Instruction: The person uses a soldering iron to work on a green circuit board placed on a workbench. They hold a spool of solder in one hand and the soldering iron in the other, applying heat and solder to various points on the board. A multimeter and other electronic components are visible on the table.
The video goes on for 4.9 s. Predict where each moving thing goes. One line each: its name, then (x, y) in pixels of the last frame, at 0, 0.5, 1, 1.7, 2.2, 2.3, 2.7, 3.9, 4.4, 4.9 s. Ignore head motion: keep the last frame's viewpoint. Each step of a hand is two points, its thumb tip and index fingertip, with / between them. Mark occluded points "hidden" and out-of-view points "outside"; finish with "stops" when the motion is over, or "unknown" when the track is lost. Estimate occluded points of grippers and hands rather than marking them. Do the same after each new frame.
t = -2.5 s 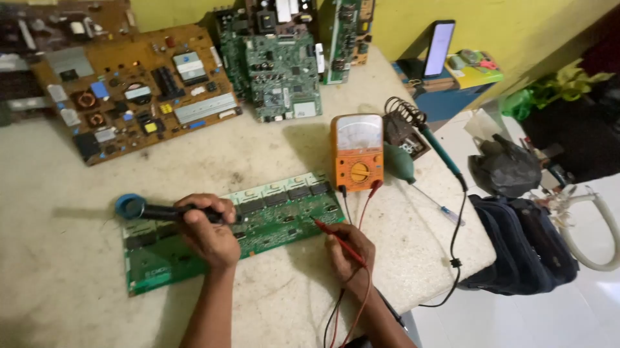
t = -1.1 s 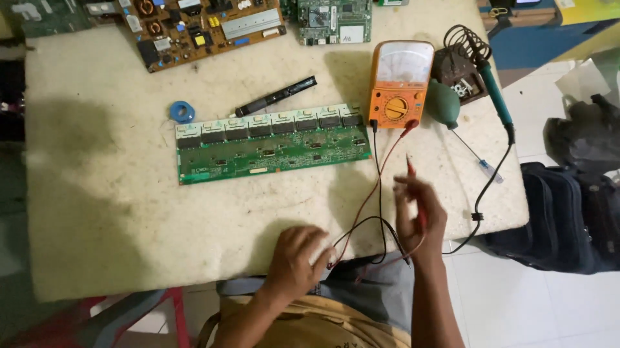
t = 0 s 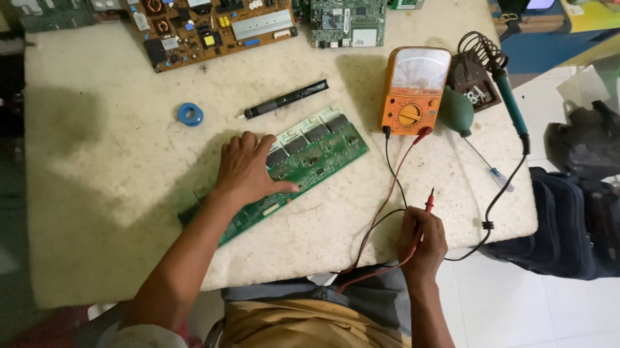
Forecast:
long green circuit board: (275, 174) (279, 188) (288, 190) (297, 163) (297, 163) (297, 163) (297, 163) (304, 171) (267, 162) (260, 157)
teal soldering iron: (505, 92) (505, 92) (505, 92) (505, 92) (505, 92) (505, 92) (505, 92) (505, 92) (505, 92) (523, 87)
red multimeter probe: (423, 220) (424, 218) (425, 216) (409, 197) (366, 261) (364, 283) (388, 305) (258, 222) stops
black multimeter probe: hidden hidden (416, 220) (405, 214) (355, 272) (350, 284) (351, 302) (333, 221) stops
left hand: (296, 190)/(272, 140) (297, 174)/(275, 158) (291, 150)/(278, 151) (317, 172)/(315, 166) (370, 286)/(376, 258) (367, 287)/(372, 273) (358, 303)/(359, 292) (291, 177)/(285, 152) (255, 161)/(276, 141) (258, 151)/(271, 135)
right hand: (412, 215)/(409, 214) (408, 213)/(411, 209) (408, 213)/(410, 206) (397, 206)/(395, 205) (383, 305)/(377, 305) (375, 309)/(377, 314) (371, 308)/(376, 327) (462, 184)/(486, 166) (527, 132)/(518, 130) (535, 151)/(524, 149)

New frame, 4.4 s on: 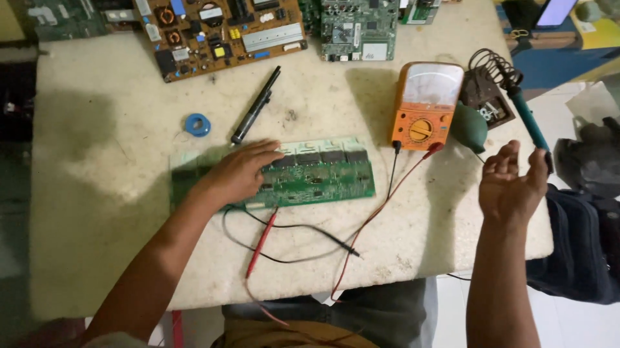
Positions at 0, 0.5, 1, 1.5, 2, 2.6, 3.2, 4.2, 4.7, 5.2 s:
long green circuit board: (273, 176) (269, 171) (254, 167) stops
blue and yellow solder spool: (198, 125) (198, 125) (198, 125) (180, 117) (314, 149) (354, 207) (289, 140) (329, 174) (341, 200) (340, 198)
teal soldering iron: (521, 108) (536, 105) (488, 190) (412, 186) (351, 151) (434, 154) (335, 198) (387, 179) (409, 177) (381, 199)
left hand: (260, 174)/(282, 154) (263, 163)/(277, 148) (226, 125)/(214, 99) (192, 113)/(168, 109) (321, 163)/(302, 145) (352, 222)/(361, 203) (297, 148)/(283, 136) (326, 190)/(320, 169) (354, 206)/(357, 195) (353, 199)/(350, 193)
right hand: (542, 151)/(532, 148) (548, 169)/(537, 167) (506, 233)/(502, 205) (387, 227)/(411, 217) (337, 172)/(343, 183) (403, 176)/(423, 190) (333, 233)/(335, 230) (357, 200)/(368, 205) (382, 206)/(403, 211) (355, 227)/(380, 236)

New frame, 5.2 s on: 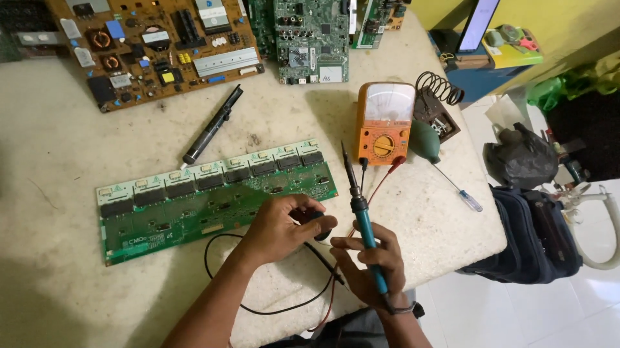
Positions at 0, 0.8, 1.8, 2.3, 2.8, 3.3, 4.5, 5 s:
blue and yellow solder spool: (315, 223) (319, 236) (322, 229) (301, 217) (292, 186) (294, 182) (297, 181) (292, 181)
teal soldering iron: (363, 220) (370, 217) (395, 194) (400, 192) (370, 205) (364, 203) stops
left hand: (331, 223)/(325, 216) (336, 229)/(330, 232) (324, 230)/(343, 220) (311, 221)/(314, 216) (299, 180)/(298, 175) (301, 177)/(299, 171) (305, 175)/(302, 170) (299, 175)/(296, 170)
right hand: (335, 252)/(364, 259) (339, 251)/(365, 256) (359, 232)/(396, 229) (367, 227)/(403, 225) (378, 209)/(378, 204) (369, 206)/(369, 202) stops

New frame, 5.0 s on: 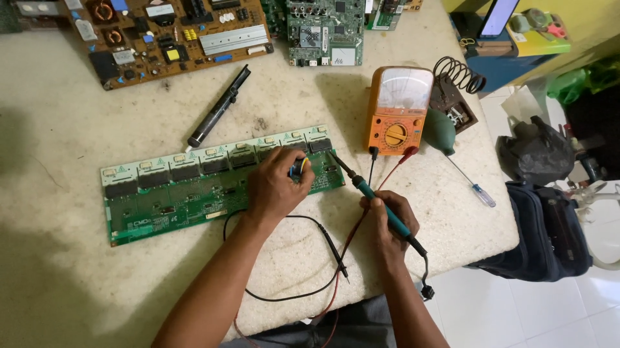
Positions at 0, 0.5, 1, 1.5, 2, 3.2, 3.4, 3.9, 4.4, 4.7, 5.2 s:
blue and yellow solder spool: (298, 168) (298, 169) (300, 167) (299, 168) (291, 165) (292, 165) (291, 165) (282, 165) (280, 161) (280, 162) (270, 161)
teal soldering iron: (369, 193) (365, 193) (361, 193) (358, 193) (357, 192) (356, 193) (356, 193) (352, 194) (351, 195) (351, 195) (359, 183)
left hand: (306, 162)/(303, 157) (307, 162)/(304, 157) (306, 162)/(305, 157) (306, 163)/(304, 157) (298, 160)/(295, 157) (301, 161)/(297, 156) (299, 161)/(296, 157) (289, 160)/(286, 159) (289, 159)/(286, 155) (289, 158)/(286, 157) (277, 155)/(274, 154)
right hand: (376, 197)/(375, 192) (368, 196)/(369, 191) (364, 196)/(366, 192) (364, 197)/(364, 193) (362, 197)/(363, 193) (359, 197)/(359, 192) (359, 197)/(360, 192) (356, 198)/(357, 193) (354, 198)/(357, 194) (353, 199)/(355, 194) (368, 193)/(367, 184)

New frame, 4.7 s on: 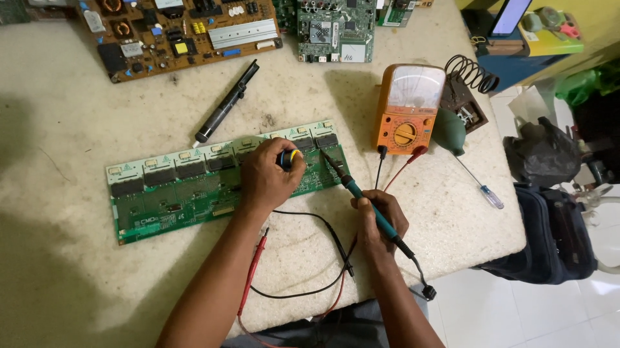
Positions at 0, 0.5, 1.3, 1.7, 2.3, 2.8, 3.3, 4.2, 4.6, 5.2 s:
blue and yellow solder spool: (288, 159) (278, 157) (270, 143) (286, 151) (292, 170) (295, 169) (293, 168) (289, 169) (289, 170) (279, 166)
teal soldering iron: (358, 193) (367, 182) (363, 176) (368, 195) (360, 201) (360, 201) (359, 201) (354, 201) stops
left hand: (296, 155)/(294, 153) (285, 152)/(281, 151) (276, 137)/(273, 134) (292, 148)/(290, 145) (301, 167)/(298, 163) (305, 167)/(300, 162) (302, 166)/(299, 162) (298, 166)/(294, 162) (298, 167)/(293, 162) (286, 166)/(284, 162)
right hand: (361, 198)/(363, 192) (377, 192)/(376, 183) (373, 187)/(373, 177) (379, 207)/(379, 197) (369, 207)/(367, 202) (366, 209)/(363, 202) (366, 208)/(363, 202) (359, 206)/(358, 200) stops

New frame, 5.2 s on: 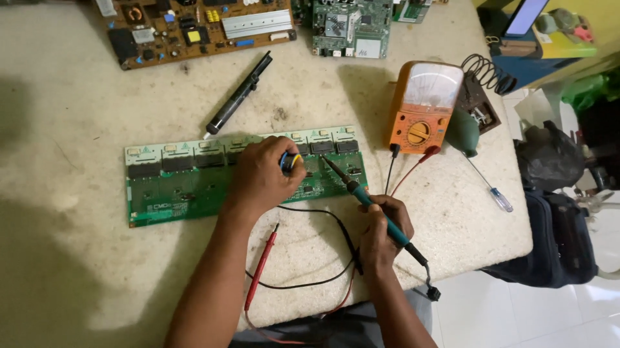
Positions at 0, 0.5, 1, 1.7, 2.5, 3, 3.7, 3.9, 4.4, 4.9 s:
blue and yellow solder spool: (291, 161) (293, 162) (294, 161) (285, 165) (289, 173) (287, 172) (287, 172) (287, 172) (280, 173) (280, 173)
teal soldering iron: (364, 197) (362, 196) (362, 197) (360, 198) (358, 195) (357, 196) (358, 196) (357, 196) (352, 197) (350, 196)
left hand: (298, 161)/(296, 157) (303, 160)/(299, 158) (303, 160)/(299, 157) (294, 163)/(291, 160) (297, 167)/(293, 165) (295, 167)/(292, 164) (296, 167)/(293, 162) (295, 166)/(292, 163) (288, 168)/(285, 167) (289, 169)/(286, 165)
right hand: (373, 204)/(371, 198) (372, 203)/(369, 198) (371, 202)/(368, 196) (368, 205)/(366, 199) (367, 203)/(365, 197) (367, 203)/(364, 197) (367, 202)/(364, 197) (365, 204)/(364, 198) (360, 204)/(358, 197) (360, 201)/(357, 196)

